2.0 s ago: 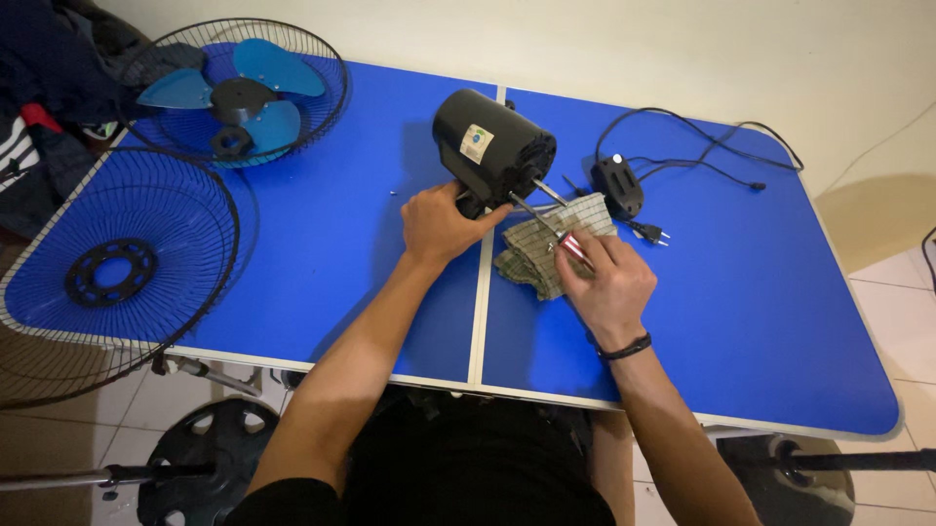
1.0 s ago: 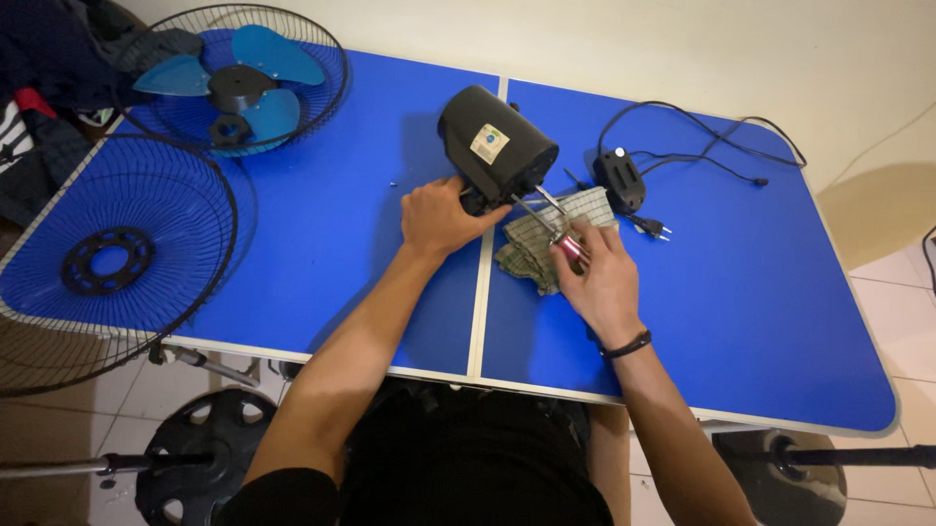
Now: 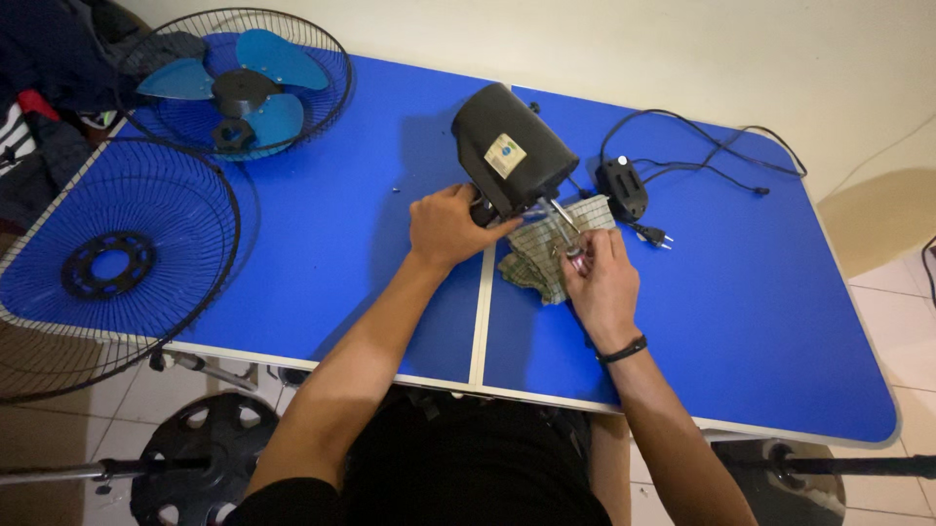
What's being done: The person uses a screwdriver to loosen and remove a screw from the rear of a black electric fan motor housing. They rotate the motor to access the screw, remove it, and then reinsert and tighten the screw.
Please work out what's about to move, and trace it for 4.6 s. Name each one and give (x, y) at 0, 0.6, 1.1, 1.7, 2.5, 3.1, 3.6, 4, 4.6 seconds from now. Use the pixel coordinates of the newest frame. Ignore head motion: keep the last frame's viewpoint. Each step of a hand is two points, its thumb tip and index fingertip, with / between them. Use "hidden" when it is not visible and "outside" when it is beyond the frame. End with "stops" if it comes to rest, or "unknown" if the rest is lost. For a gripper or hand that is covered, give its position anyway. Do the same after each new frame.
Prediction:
red-handled screwdriver: (572, 250) (569, 260) (561, 224) stops
right hand: (560, 255)/(583, 247) (552, 254)/(565, 257) (535, 206)/(539, 204) (534, 202)/(537, 200) (541, 202)/(538, 211) stops

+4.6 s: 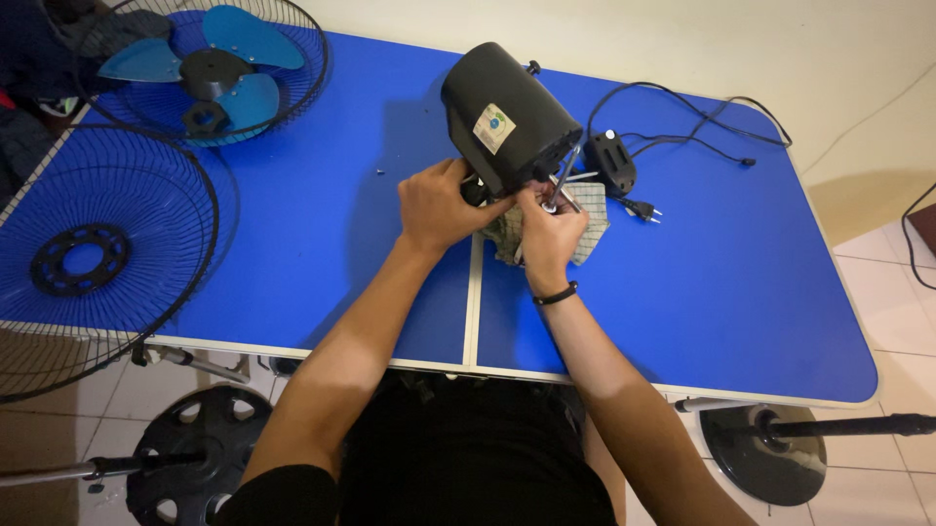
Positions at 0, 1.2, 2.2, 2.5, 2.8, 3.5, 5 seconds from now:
black fan motor housing: (509, 117) (474, 95) (470, 103) (467, 111) (472, 114) stops
red-handled screwdriver: (551, 203) (510, 216) (534, 225) (538, 224) (536, 226) (538, 229) (556, 231)
left hand: (516, 192)/(476, 170) (497, 171)/(460, 154) (488, 174)/(452, 161) (486, 178)/(452, 162) (486, 183)/(454, 165) (488, 185)/(453, 166) (489, 185)/(449, 173)
right hand: (527, 185)/(527, 189) (499, 210)/(513, 198) (524, 224)/(526, 205) (530, 223)/(532, 203) (526, 223)/(528, 206) (530, 224)/(530, 208) (547, 231)/(556, 219)

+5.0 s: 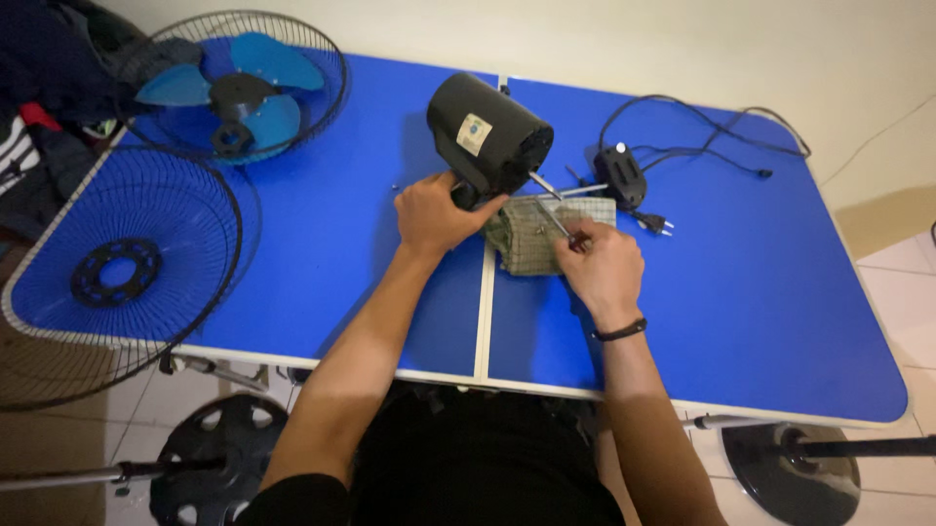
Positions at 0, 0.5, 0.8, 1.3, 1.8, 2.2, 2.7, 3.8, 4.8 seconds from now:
black fan motor housing: (488, 131) (469, 115) (452, 103) (464, 109) (487, 109) (467, 115) (467, 117) (472, 119) (474, 120)
red-handled screwdriver: (570, 238) (561, 201) (527, 166) (484, 181) (493, 186) (482, 189) (485, 192) stops
left hand: (504, 194)/(465, 183) (482, 163)/(464, 163) (459, 155)/(451, 169) (467, 163)/(460, 170) (488, 173)/(456, 177) (465, 161)/(451, 174) (474, 171)/(461, 168) (479, 176)/(465, 166) (471, 172)/(459, 182)
right hand: (562, 238)/(571, 227) (542, 191)/(545, 190) (493, 142)/(504, 124) (504, 119)/(472, 124) (515, 124)/(493, 117) (496, 129)/(483, 122) (490, 138)/(482, 117) (499, 137)/(478, 136) (500, 137)/(484, 139)

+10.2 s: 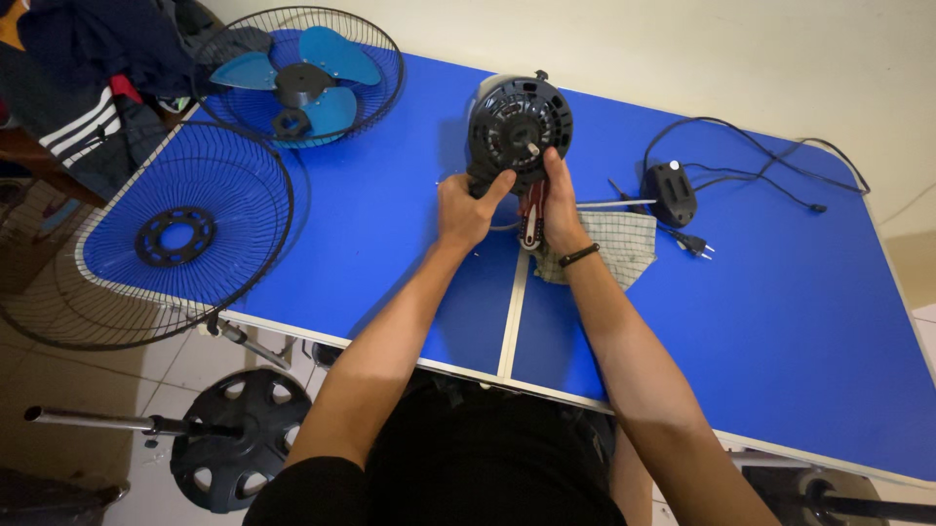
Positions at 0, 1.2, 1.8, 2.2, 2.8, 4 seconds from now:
black fan motor housing: (519, 130) (484, 119) stops
red-handled screwdriver: (532, 210) (581, 189) (511, 257) (509, 260) (510, 259) (549, 202)
small metal screw: (477, 256) (477, 256) hidden hidden hidden (497, 174)
left hand: (512, 174)/(499, 190) (486, 159)/(480, 195) (485, 162)/(477, 188) (483, 162)/(480, 183) (485, 162)/(480, 187) (491, 166)/(483, 181)
right hand: (554, 149)/(527, 158) (567, 142)/(566, 174) (470, 263)/(474, 240) (470, 267)/(476, 250) (478, 263)/(489, 259) (503, 181)/(505, 173)

